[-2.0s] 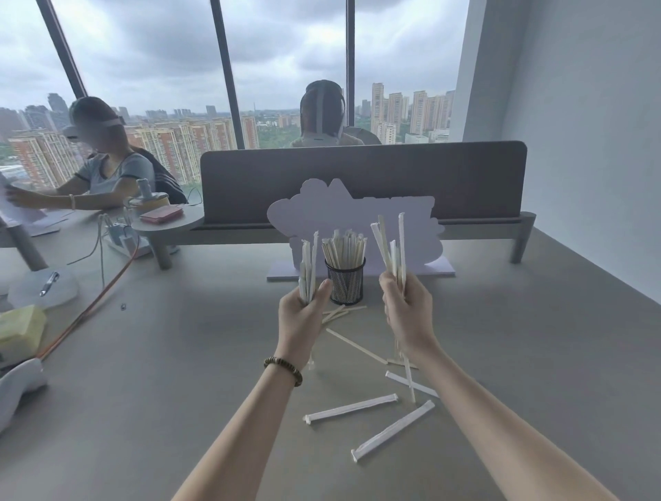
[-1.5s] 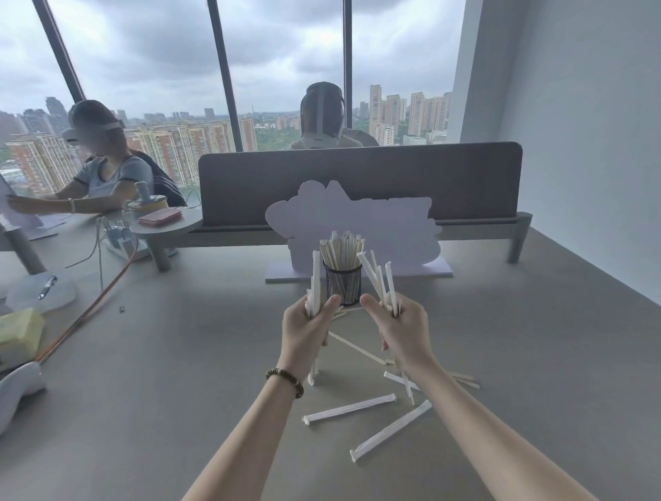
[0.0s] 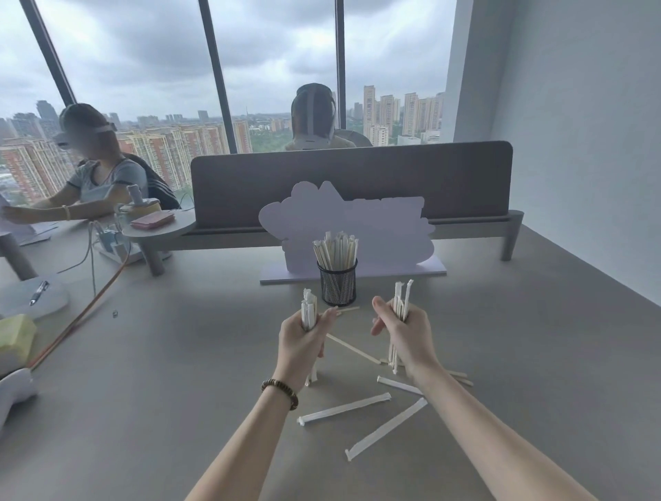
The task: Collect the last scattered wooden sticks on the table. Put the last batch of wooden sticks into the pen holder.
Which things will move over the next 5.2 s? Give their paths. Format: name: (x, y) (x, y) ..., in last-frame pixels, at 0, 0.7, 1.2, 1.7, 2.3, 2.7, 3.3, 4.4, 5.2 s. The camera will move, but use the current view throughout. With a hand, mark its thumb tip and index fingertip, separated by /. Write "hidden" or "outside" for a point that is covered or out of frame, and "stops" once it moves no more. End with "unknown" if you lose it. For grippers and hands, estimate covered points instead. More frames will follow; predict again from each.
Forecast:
bundle of wrapped and bare sticks: (310, 329) (312, 330) (313, 333) (314, 334) (302, 327) (314, 332) (317, 336) (291, 291) (296, 300)
bundle of wrapped and bare sticks: (399, 324) (397, 328) (395, 331) (395, 334) (403, 325) (398, 329) (396, 330) (384, 243) (346, 248)
left hand: (334, 309)/(317, 336) (339, 312)/(316, 335) (337, 309)/(327, 332) (333, 307)/(325, 332) (314, 305)/(298, 322) (322, 307)/(317, 329) (325, 320)/(324, 334) (293, 285)/(298, 295) (299, 294)/(302, 299)
right hand: (377, 297)/(376, 329) (366, 296)/(393, 320) (375, 289)/(382, 316) (365, 301)/(376, 324) (383, 290)/(402, 311) (384, 296)/(394, 327) (390, 330)/(393, 331) (381, 241)/(381, 243) (342, 254)/(357, 247)

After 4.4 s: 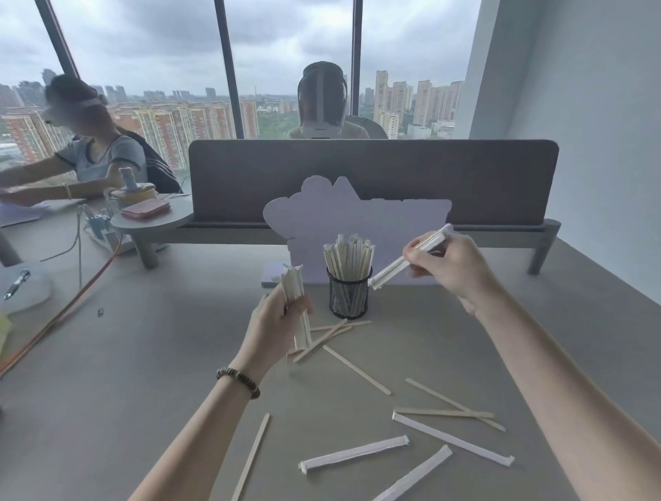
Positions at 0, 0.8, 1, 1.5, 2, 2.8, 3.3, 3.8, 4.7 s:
bundle of wrapped and bare sticks: (297, 306) (302, 314) (305, 315) (321, 332) (314, 329) (326, 235) (345, 247) (349, 257) (354, 262)
bundle of wrapped and bare sticks: (410, 257) (361, 255) (359, 261) (358, 267) (356, 266) hidden hidden hidden hidden
left hand: (299, 299)/(305, 310) (306, 308)/(309, 314) (310, 306)/(311, 315) (327, 329)/(312, 335) (320, 325)/(316, 333) (331, 226)/(328, 237) (355, 247)/(335, 253) (359, 267)/(344, 271) (368, 240)/(370, 246)
right hand: (406, 254)/(406, 257) (356, 261)/(374, 255) (352, 267)/(373, 265) (354, 251)/(362, 255) (352, 259)/(355, 235) (421, 277)/(404, 283) (442, 296)/(426, 307) (440, 313)/(427, 324) (440, 319)/(428, 327)

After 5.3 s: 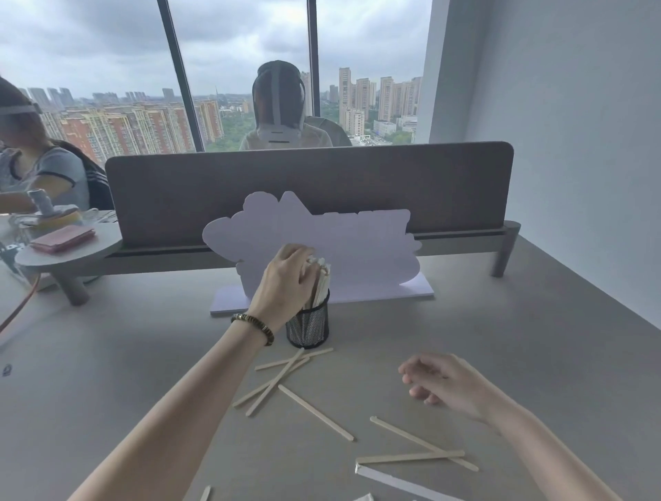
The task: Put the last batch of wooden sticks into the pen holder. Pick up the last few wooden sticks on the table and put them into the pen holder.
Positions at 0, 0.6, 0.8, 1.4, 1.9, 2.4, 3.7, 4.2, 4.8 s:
paper-wrapped stick: outside outside outside outside outside outside (326, 488) (329, 406) (333, 400)
paper-wrapped stick: hidden outside outside outside outside outside (329, 491) (331, 408) (335, 404)
paper-wrapped stick: (408, 486) (408, 486) (408, 486) (407, 497) outside outside outside (328, 409) (331, 400)
flat wooden stick: (411, 457) (411, 457) (411, 457) (403, 474) (378, 482) (375, 488) hidden hidden hidden
flat wooden stick: (423, 443) (423, 443) (423, 443) (407, 477) (382, 489) (377, 491) hidden hidden hidden
flat wooden stick: (275, 382) (275, 382) (275, 382) (275, 382) (275, 382) (275, 382) (275, 382) (292, 361) (288, 366)
flat wooden stick: (272, 382) (272, 382) (272, 382) (272, 382) (272, 382) (272, 382) (272, 382) (291, 369) (287, 370)
flat wooden stick: (206, 494) (206, 494) (206, 494) (206, 494) (206, 494) outside (241, 438) hidden hidden
flat wooden stick: hidden hidden hidden outside outside outside (225, 479) hidden hidden
left hand: (313, 264)/(314, 255) (262, 397)/(240, 406) (211, 500)/outside outside outside outside/(178, 482) (214, 489)/(220, 477) (280, 371)/(277, 375) (264, 371)/(277, 371)
right hand: (406, 366)/(402, 380) (418, 483)/(405, 430) (422, 458)/(414, 440) (427, 488)/(417, 486) (410, 495)/(402, 500) (401, 496)/(386, 498) (340, 497)/(332, 489) (352, 411)/(346, 415) (345, 411)/(351, 413)

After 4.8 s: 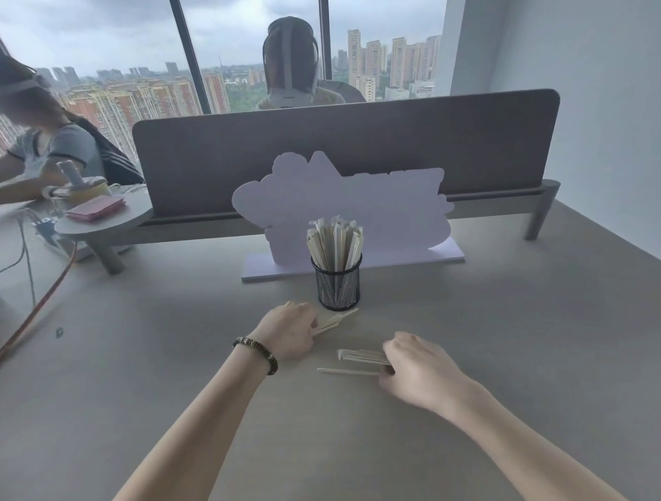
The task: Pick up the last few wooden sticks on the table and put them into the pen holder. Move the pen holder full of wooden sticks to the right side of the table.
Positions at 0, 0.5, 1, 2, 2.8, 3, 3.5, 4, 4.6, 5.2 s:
paper-wrapped stick: (372, 357) (379, 338) (407, 321) (414, 351) (401, 334) (378, 285) (349, 237) hidden hidden hidden
paper-wrapped stick: (374, 361) (377, 340) (408, 323) (416, 352) (402, 335) (379, 286) (350, 238) hidden hidden hidden
paper-wrapped stick: (373, 355) (384, 337) (406, 319) (414, 351) (400, 333) (377, 284) (348, 236) hidden hidden hidden
flat wooden stick: (354, 373) (371, 345) (401, 307) hidden hidden hidden hidden hidden hidden hidden
flat wooden stick: (323, 327) (329, 326) (322, 313) (314, 341) (316, 342) (314, 345) (281, 266) (316, 240) hidden hidden
flat wooden stick: (322, 331) (328, 330) (321, 315) (315, 342) (313, 343) (312, 346) (279, 268) (315, 242) hidden hidden
flat wooden stick: (330, 321) (336, 323) (328, 308) (314, 339) (318, 341) (317, 344) (282, 265) (317, 240) hidden hidden
flat wooden stick: hidden hidden hidden hidden (315, 344) (311, 347) (280, 269) (314, 243) hidden hidden
flat wooden stick: hidden hidden hidden hidden (312, 344) (310, 348) (279, 270) (313, 244) hidden hidden
left hand: (300, 331)/(312, 331) (305, 335)/(317, 329) (314, 320)/(301, 336) (318, 314)/(313, 322) (315, 334)/(318, 337) (311, 336)/(314, 340) (273, 259)/(275, 262) (315, 231)/(309, 242) (337, 257)/(323, 266) (325, 296)/(330, 271)
right hand: (384, 367)/(391, 368) (392, 351)/(395, 366) (381, 323)/(415, 341) (402, 315)/(388, 328) (406, 313)/(402, 326) (386, 267)/(381, 276) (349, 216)/(347, 204) (349, 236)/(346, 222) (386, 235)/(382, 225) (343, 289)/(347, 264)

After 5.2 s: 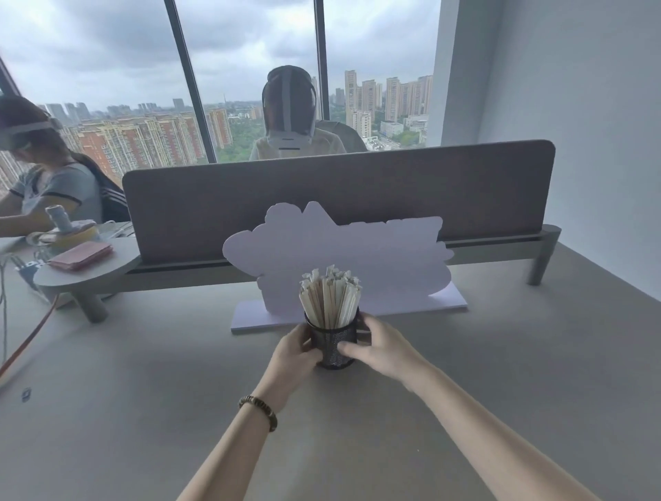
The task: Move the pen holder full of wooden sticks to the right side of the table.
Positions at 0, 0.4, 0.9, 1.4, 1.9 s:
black mesh pen holder: (333, 342) (372, 347) (498, 343) (579, 321) (583, 315)
left hand: (319, 354)/(325, 324) (359, 358)/(363, 336) (486, 346)/(480, 327) (559, 328)/(549, 313) (564, 324)/(548, 305)
right hand: (339, 347)/(343, 317) (376, 353)/(377, 328) (503, 348)/(506, 322) (586, 326)/(584, 301) (596, 329)/(598, 298)

